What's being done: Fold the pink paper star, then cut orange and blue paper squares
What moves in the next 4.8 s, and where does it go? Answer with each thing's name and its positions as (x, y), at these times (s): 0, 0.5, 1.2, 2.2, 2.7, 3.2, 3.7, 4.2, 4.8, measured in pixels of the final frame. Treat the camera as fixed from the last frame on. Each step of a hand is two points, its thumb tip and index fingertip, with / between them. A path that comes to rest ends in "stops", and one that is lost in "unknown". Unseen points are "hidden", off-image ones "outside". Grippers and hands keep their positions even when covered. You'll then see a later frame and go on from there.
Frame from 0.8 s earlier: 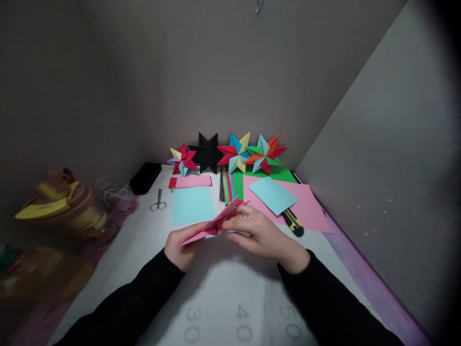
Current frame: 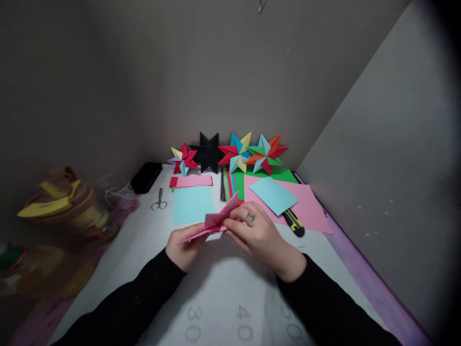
pink origami star: (215, 223) (217, 221) (220, 228) (212, 216) (208, 215) (213, 221) stops
left hand: (210, 232)/(219, 225) (211, 231)/(219, 224) (213, 239)/(221, 229) (205, 224)/(208, 225) (200, 218)/(207, 215) (211, 234)/(211, 234) (208, 231)/(213, 231) (209, 230)/(214, 225) (207, 234)/(215, 224)
right hand: (228, 228)/(223, 225) (230, 226)/(223, 227) (222, 235)/(222, 235) (236, 208)/(257, 182) (222, 220)/(219, 217) (229, 224)/(228, 219) (236, 221)/(232, 209) (232, 230)/(222, 234) (230, 222)/(224, 223)

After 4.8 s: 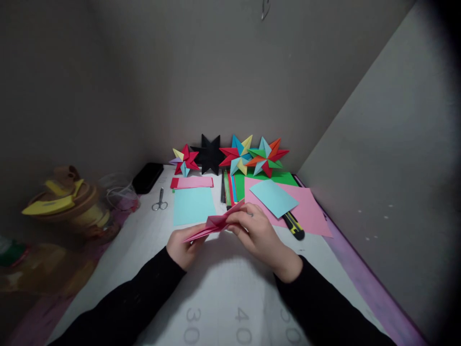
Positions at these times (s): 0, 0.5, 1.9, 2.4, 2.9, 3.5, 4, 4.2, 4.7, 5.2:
pink origami star: (216, 224) (216, 223) (219, 226) (220, 229) (221, 226) (209, 214) (214, 215) (218, 219) (216, 216) (215, 221)
left hand: (207, 235)/(216, 225) (210, 234)/(216, 226) (210, 239)/(222, 231) (210, 241)/(222, 232) (215, 240)/(223, 231) (197, 216)/(203, 232) (204, 222)/(207, 222) (207, 227)/(206, 220) (207, 229)/(208, 229) (210, 233)/(214, 231)
right hand: (231, 224)/(225, 224) (229, 224)/(226, 224) (232, 228)/(226, 230) (233, 235)/(225, 234) (228, 229)/(242, 234) (230, 211)/(235, 195) (228, 219)/(236, 229) (233, 223)/(242, 230) (242, 215)/(242, 206) (237, 231)/(229, 235)

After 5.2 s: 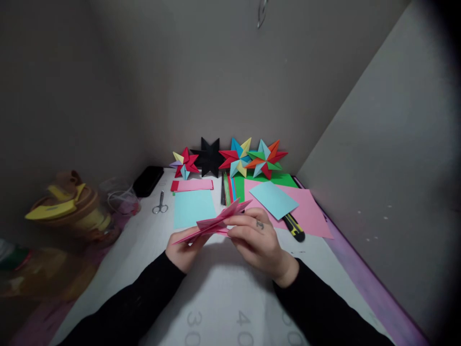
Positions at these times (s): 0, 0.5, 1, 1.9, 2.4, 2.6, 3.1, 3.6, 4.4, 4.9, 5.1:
right hand: (236, 233)/(228, 237) (233, 233)/(226, 234) (229, 225)/(230, 228) (229, 235)/(229, 237) (231, 233)/(226, 229) (231, 232)/(224, 227) (227, 235)/(224, 233) (228, 234)/(226, 230) (232, 227)/(230, 228) (233, 229)/(229, 229) (232, 233)/(227, 231)

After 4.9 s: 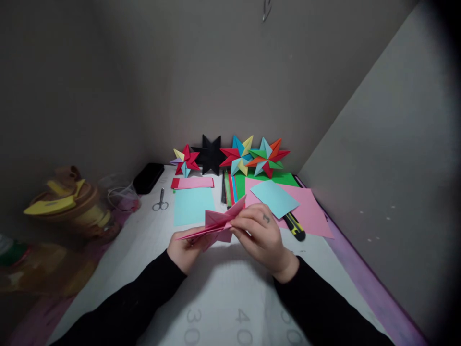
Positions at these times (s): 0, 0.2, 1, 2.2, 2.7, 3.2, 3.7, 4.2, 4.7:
pink origami star: (218, 225) (219, 226) (219, 228) (224, 231) (225, 238) (208, 212) (219, 232) (217, 223) (217, 223)
left hand: (213, 235)/(220, 229) (214, 236)/(221, 229) (214, 237)/(220, 230) (216, 241)/(222, 235) (218, 240)/(206, 257) (197, 217)/(202, 233) (204, 226)/(207, 222) (210, 232)/(211, 229) (208, 237)/(214, 227)
right hand: (235, 227)/(231, 226) (233, 231)/(228, 228) (233, 228)/(225, 228) (229, 226)/(240, 233) (239, 211)/(241, 210) unknown

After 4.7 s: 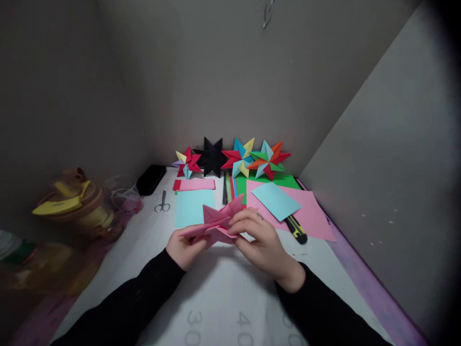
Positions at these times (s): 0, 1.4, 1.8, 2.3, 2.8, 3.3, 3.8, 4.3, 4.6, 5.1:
right hand: (234, 231)/(228, 235) (237, 226)/(229, 227) (236, 228)/(232, 230) (236, 237)/(224, 237) (236, 227)/(237, 224) (242, 224)/(244, 222) (235, 223)/(240, 220) (240, 230)/(236, 219) (240, 231)/(227, 228) (239, 228)/(225, 225)

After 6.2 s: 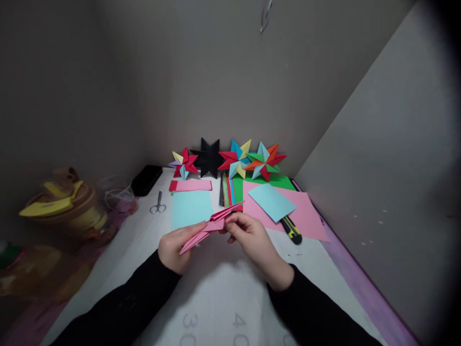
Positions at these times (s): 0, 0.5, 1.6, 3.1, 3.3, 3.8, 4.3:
left hand: (192, 236)/(207, 224) (201, 243)/(212, 229) (194, 233)/(204, 223) (202, 235)/(210, 227) (205, 238)/(212, 229) (204, 236)/(214, 230) (206, 239)/(217, 234)
right hand: (226, 224)/(224, 226) (223, 226)/(228, 221) (226, 227)/(225, 233) (230, 232)/(218, 229) (233, 238)/(217, 233) (234, 231)/(224, 234) (233, 226)/(239, 223)

